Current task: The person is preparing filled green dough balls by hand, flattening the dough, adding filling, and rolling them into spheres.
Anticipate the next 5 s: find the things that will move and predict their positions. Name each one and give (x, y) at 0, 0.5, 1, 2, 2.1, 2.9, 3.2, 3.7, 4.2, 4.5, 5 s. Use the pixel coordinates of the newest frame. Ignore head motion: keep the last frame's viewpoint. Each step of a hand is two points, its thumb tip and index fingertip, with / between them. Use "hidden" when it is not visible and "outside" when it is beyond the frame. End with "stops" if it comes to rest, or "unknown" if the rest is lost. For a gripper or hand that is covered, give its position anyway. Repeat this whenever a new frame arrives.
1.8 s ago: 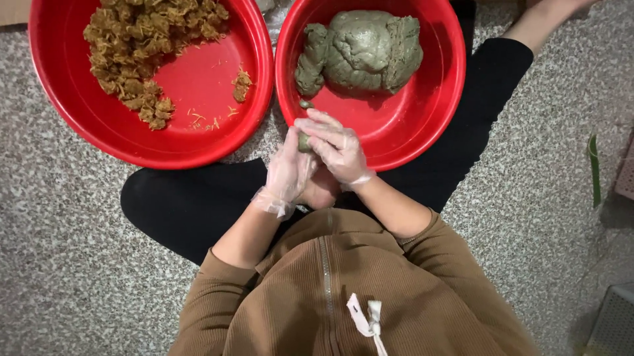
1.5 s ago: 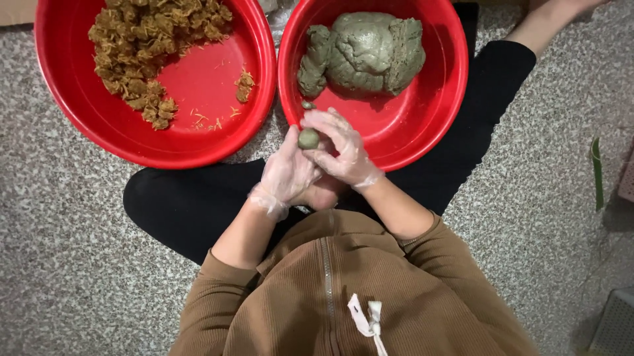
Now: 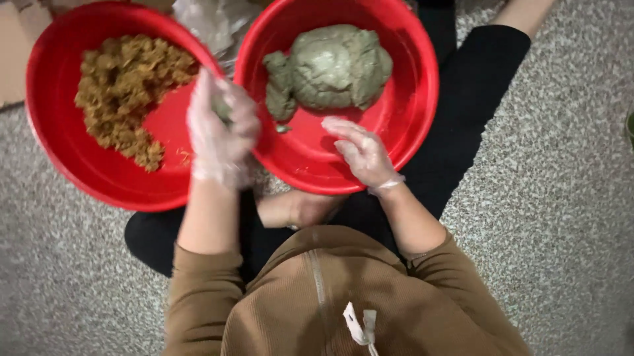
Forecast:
piece of green dough: (278, 86) (278, 86) (278, 86) (273, 96) (261, 94) (308, 142) (321, 143) (310, 133) (329, 160) (333, 159) (331, 145)
right hand: (337, 144)/(328, 130) (352, 126)/(338, 119) (317, 135)/(314, 131) (279, 100)/(274, 71) (292, 109)/(274, 89) (329, 173)/(316, 138) (314, 152)/(299, 136) (294, 141)/(297, 129) (335, 176)/(332, 150) (328, 173)/(319, 150) (314, 145)/(321, 140)

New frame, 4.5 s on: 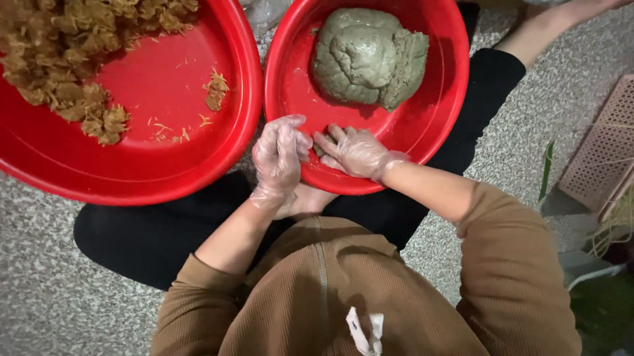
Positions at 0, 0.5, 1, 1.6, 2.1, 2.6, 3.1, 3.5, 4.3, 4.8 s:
piece of green dough: (331, 146) (326, 130) (353, 151) (343, 151) (336, 140) (336, 140) (346, 146) (347, 125) (321, 142) (338, 119)
left hand: (284, 128)/(300, 123) (293, 123)/(305, 122) (288, 134)/(303, 131) (296, 132)/(308, 131) (297, 129)/(309, 126) (293, 127)/(308, 126) (285, 128)/(299, 129) (293, 135)/(307, 135) (273, 128)/(286, 127) (274, 116)/(290, 115)
right hand: (325, 161)/(316, 134) (308, 128)/(316, 124) (351, 151)/(343, 134) (342, 166)/(347, 139) (314, 139)/(324, 132) (316, 140)/(330, 133) (316, 160)/(327, 153) (293, 112)/(307, 117) (313, 158)/(324, 148) (300, 104)/(307, 98)

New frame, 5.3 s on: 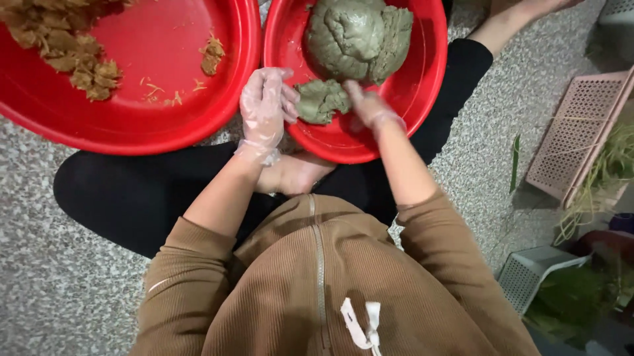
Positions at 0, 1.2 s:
piece of green dough: (321, 101) (305, 92)
right hand: (345, 84)/(355, 105) (276, 75)/(292, 79)

